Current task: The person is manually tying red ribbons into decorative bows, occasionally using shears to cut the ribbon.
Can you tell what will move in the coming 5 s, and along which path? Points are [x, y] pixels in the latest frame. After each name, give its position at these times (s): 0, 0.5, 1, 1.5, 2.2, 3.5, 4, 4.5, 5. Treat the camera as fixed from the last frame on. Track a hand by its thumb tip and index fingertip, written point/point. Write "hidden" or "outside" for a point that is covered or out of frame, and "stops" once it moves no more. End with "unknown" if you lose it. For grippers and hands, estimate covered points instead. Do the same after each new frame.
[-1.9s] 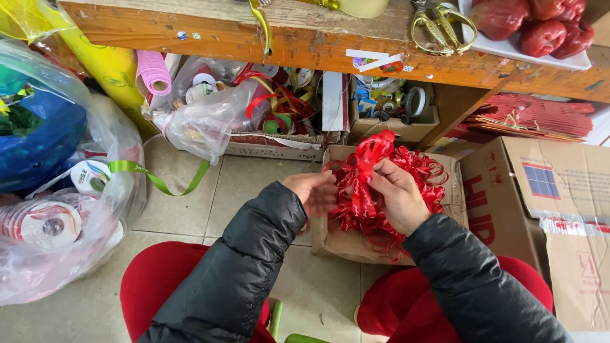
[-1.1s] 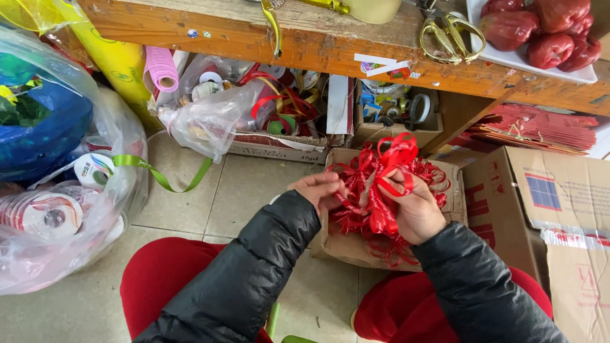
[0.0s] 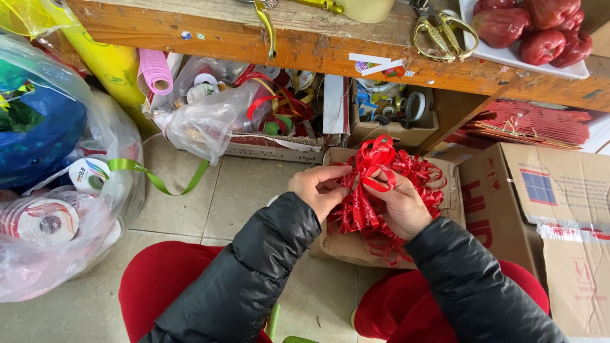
red ribbon bow: [367, 179] [352, 183] [365, 181] [354, 178] [255, 124] [241, 118] [196, 111] [191, 109] [195, 113]
yellow-handled pruning shears: [272, 10] [272, 10] [272, 10] [272, 10] [272, 10] [272, 10] [276, 12] [299, 174] [281, 140]
left hand: [347, 191]/[348, 169] [350, 186]/[350, 172] [347, 184]/[343, 177] [347, 185]/[341, 178] [260, 127]/[254, 125] [239, 122]/[235, 117] [195, 120]/[192, 119] [191, 123]/[193, 109] [195, 121]/[196, 115]
right hand: [367, 182]/[367, 180] [347, 186]/[348, 182] [357, 183]/[360, 180] [353, 180]/[354, 181] [364, 141]/[361, 135] [231, 126]/[234, 112] [267, 46]/[295, 22] [302, 207]/[283, 199] [272, 160]/[273, 160]

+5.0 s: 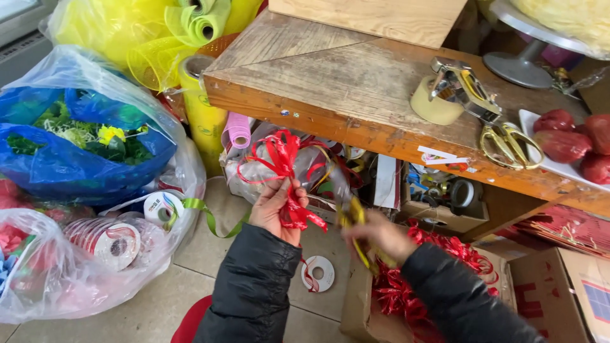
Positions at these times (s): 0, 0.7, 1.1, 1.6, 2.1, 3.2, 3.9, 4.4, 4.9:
red ribbon bow: [287, 178] [269, 173] [261, 174] [266, 173] [283, 176] [381, 225] [372, 227] [397, 240] [394, 243]
yellow-handled pruning shears: [351, 212] [339, 162] [341, 168] [357, 165] [361, 84] [375, 99] stops
gold twist tie: hidden [306, 139] [311, 143] [303, 145] [303, 145] [458, 223] [388, 235] [394, 252] [392, 256]
left hand: [285, 185]/[287, 180] [271, 176]/[272, 176] [262, 177]/[263, 176] [267, 178]/[267, 177] [281, 184]/[279, 180] [382, 231]/[372, 223] [375, 228]/[365, 225] [376, 240]/[380, 236] [380, 244]/[381, 241]
right hand: [346, 231]/[344, 230] [333, 190]/[330, 192] [337, 204]/[326, 199] [347, 189]/[332, 184] [345, 96]/[368, 74] [426, 224]/[418, 228] [410, 240]/[406, 232] [398, 250]/[392, 246] [395, 255]/[393, 253]

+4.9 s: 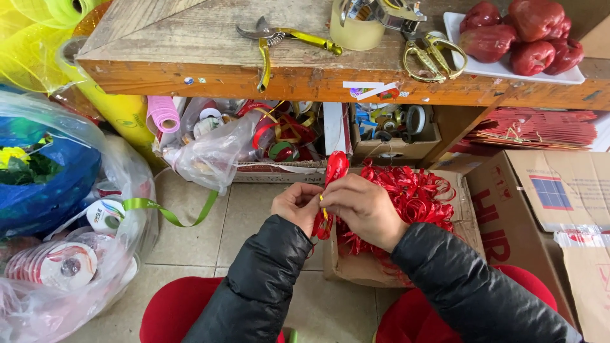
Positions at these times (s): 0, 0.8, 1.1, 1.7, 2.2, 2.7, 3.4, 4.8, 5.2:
red ribbon bow: [330, 191] [320, 185] [312, 182] [326, 190] [323, 190] [319, 200] [325, 205] [364, 187] [337, 183]
gold twist tie: [323, 206] [330, 188] [307, 192] [319, 186] [331, 181] [338, 183] [344, 201] hidden [343, 186]
left hand: [323, 195]/[324, 191] [324, 188]/[315, 182] [314, 183]/[306, 179] [322, 196]/[322, 190] [327, 184]/[325, 173] [321, 180]/[321, 172] [330, 185]/[329, 178] [348, 203]/[357, 203] [345, 191]/[337, 181]
right hand: [325, 204]/[321, 202] [337, 186]/[338, 173] [340, 187]/[339, 183] [331, 198]/[321, 195] [352, 176]/[340, 175] [348, 195]/[352, 164] [338, 201]/[330, 201] [360, 193]/[360, 194] [348, 193]/[348, 177]

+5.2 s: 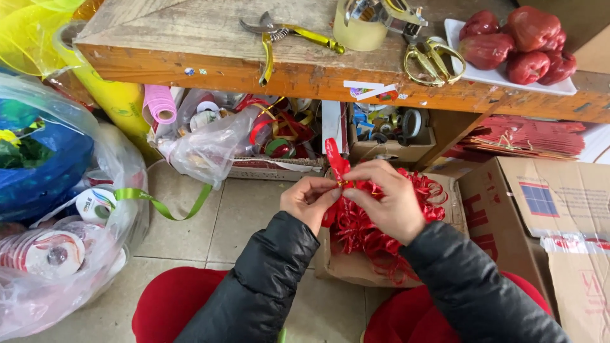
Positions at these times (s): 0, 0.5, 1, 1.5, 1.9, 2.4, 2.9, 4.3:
gold twist tie: [342, 184] [353, 202] [350, 207] [346, 177] [346, 197] [345, 183] [336, 177] hidden
left hand: [342, 190]/[335, 180] [342, 199]/[342, 192] [341, 192]/[334, 184] [332, 192]/[328, 184] [338, 198]/[336, 190] [337, 195]/[334, 189] [325, 193]/[324, 185] [338, 195]/[341, 186]
right hand: [346, 191]/[347, 175] [352, 187]/[348, 185] [348, 192]/[340, 189] [360, 185]/[361, 163] [346, 200]/[343, 193] [362, 177]/[359, 180] [343, 194]/[341, 193] [345, 178]/[347, 173]

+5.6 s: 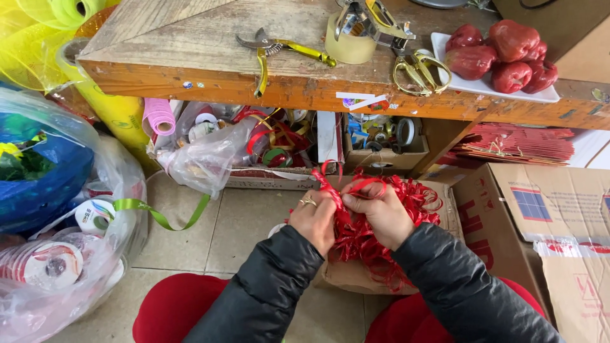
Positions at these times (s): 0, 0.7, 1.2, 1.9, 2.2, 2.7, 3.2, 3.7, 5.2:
red ribbon bow: [341, 191] [333, 184] [338, 195] [342, 188] [347, 192] [361, 190] [385, 174] [385, 172] [284, 171]
gold scissors: [417, 71] [417, 71] [417, 71] [417, 71] [417, 71] [417, 71] [417, 71] [417, 71] [379, 244]
gold twist tie: hidden [338, 183] [338, 194] [345, 184] [357, 182] [371, 175] [397, 160] hidden hidden
left hand: [336, 203]/[336, 206] [330, 194]/[322, 186] [333, 201]/[329, 192] [334, 199]/[325, 190] [343, 203]/[334, 192] [343, 199]/[337, 190] [353, 224]/[353, 220] [356, 242]/[358, 231] [310, 207]/[293, 149]
right hand: [341, 197]/[344, 195] [342, 199]/[338, 185] [361, 185]/[370, 188] [340, 196]/[342, 188] [352, 193]/[353, 190] [355, 182]/[358, 188] [390, 161]/[393, 171] [389, 163]/[389, 172] [394, 272]/[363, 229]

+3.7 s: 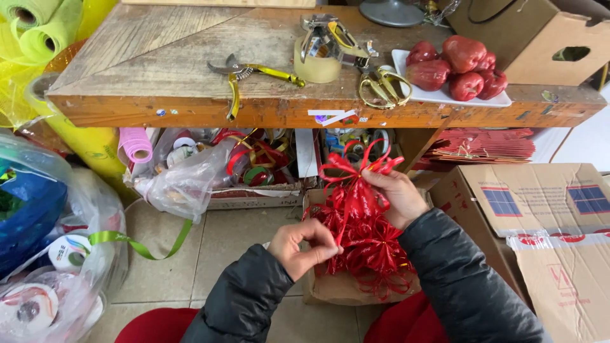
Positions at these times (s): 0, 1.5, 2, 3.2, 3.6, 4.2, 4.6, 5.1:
red ribbon bow: [358, 181] [259, 188] [280, 189] [276, 202] hidden hidden hidden hidden
gold scissors: [381, 85] [357, 251] [337, 256] [383, 87] stops
red ribbon strand: hidden hidden hidden hidden hidden hidden [317, 188] [228, 203]
left hand: [336, 251]/[337, 241] [288, 222]/[267, 166] [300, 226]/[280, 170] [301, 234]/[297, 184] [310, 252]/[322, 213] unknown
right hand: [362, 172]/[363, 181] [371, 278]/[343, 239] [350, 278]/[323, 250] [358, 136]/[356, 115] [390, 200]/[385, 184] [358, 222]/[363, 231] [394, 91]/[368, 99] [334, 230]/[332, 225]

